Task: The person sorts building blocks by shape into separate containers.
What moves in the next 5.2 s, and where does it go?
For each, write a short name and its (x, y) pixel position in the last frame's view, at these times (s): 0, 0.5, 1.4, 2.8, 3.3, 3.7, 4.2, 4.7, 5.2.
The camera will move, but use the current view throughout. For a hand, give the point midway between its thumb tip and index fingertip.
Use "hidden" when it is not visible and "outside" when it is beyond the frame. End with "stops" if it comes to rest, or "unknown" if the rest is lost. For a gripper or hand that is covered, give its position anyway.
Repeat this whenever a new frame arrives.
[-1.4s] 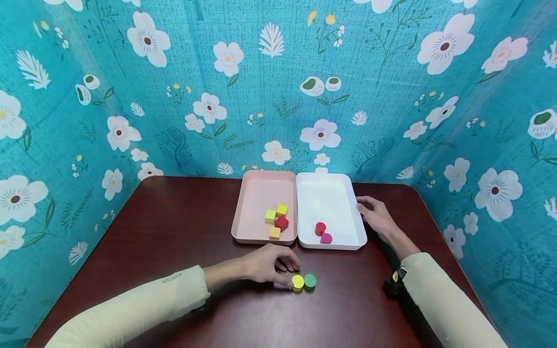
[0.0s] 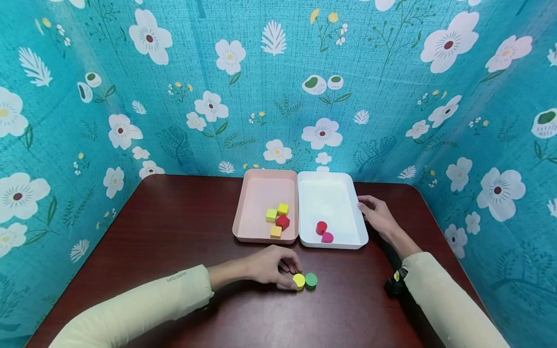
yellow cylinder block: (298, 281) (299, 281) (299, 279) (307, 257) (314, 240) (321, 226) (330, 217) (338, 214) (338, 219)
left hand: (302, 281) (304, 282) (303, 281) (312, 258) (320, 242) (326, 229) (336, 218) (343, 215) (344, 221)

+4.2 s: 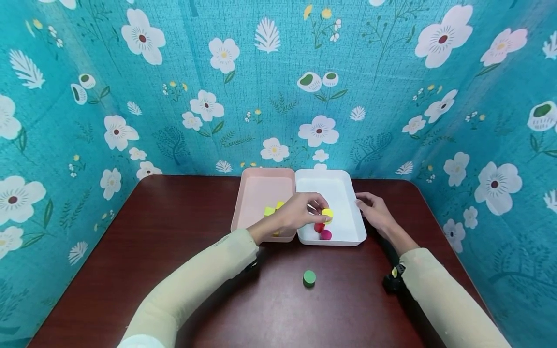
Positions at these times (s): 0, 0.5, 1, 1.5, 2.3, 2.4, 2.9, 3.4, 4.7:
yellow cylinder block: (327, 215) (335, 211) (335, 216) (335, 220) (335, 223) stops
left hand: (334, 216) (340, 213) (341, 218) (341, 222) (340, 225) (340, 225) (341, 222) (338, 220) (328, 236)

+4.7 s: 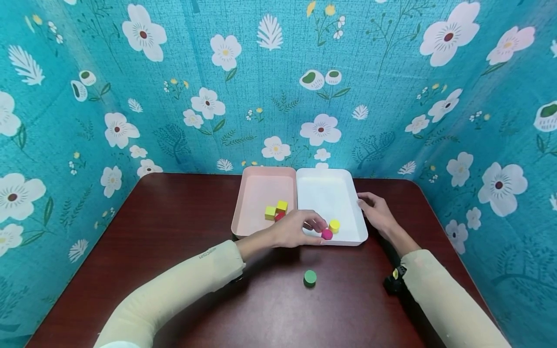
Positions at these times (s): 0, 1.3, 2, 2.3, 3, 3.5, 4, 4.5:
left hand: (330, 236) (324, 256) (323, 265) (322, 268) (319, 278) (317, 280) (315, 280) (321, 270)

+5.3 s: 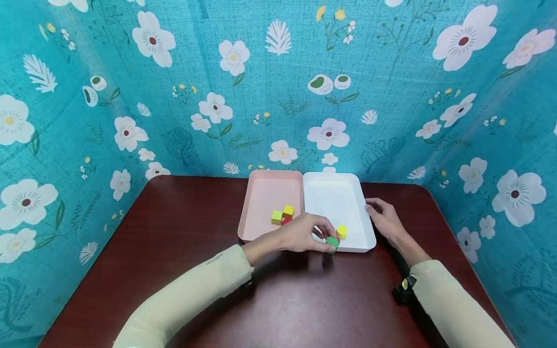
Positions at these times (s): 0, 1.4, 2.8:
green cylinder block: (332, 243) (332, 213) (335, 224)
left hand: (341, 246) (340, 214) (343, 215)

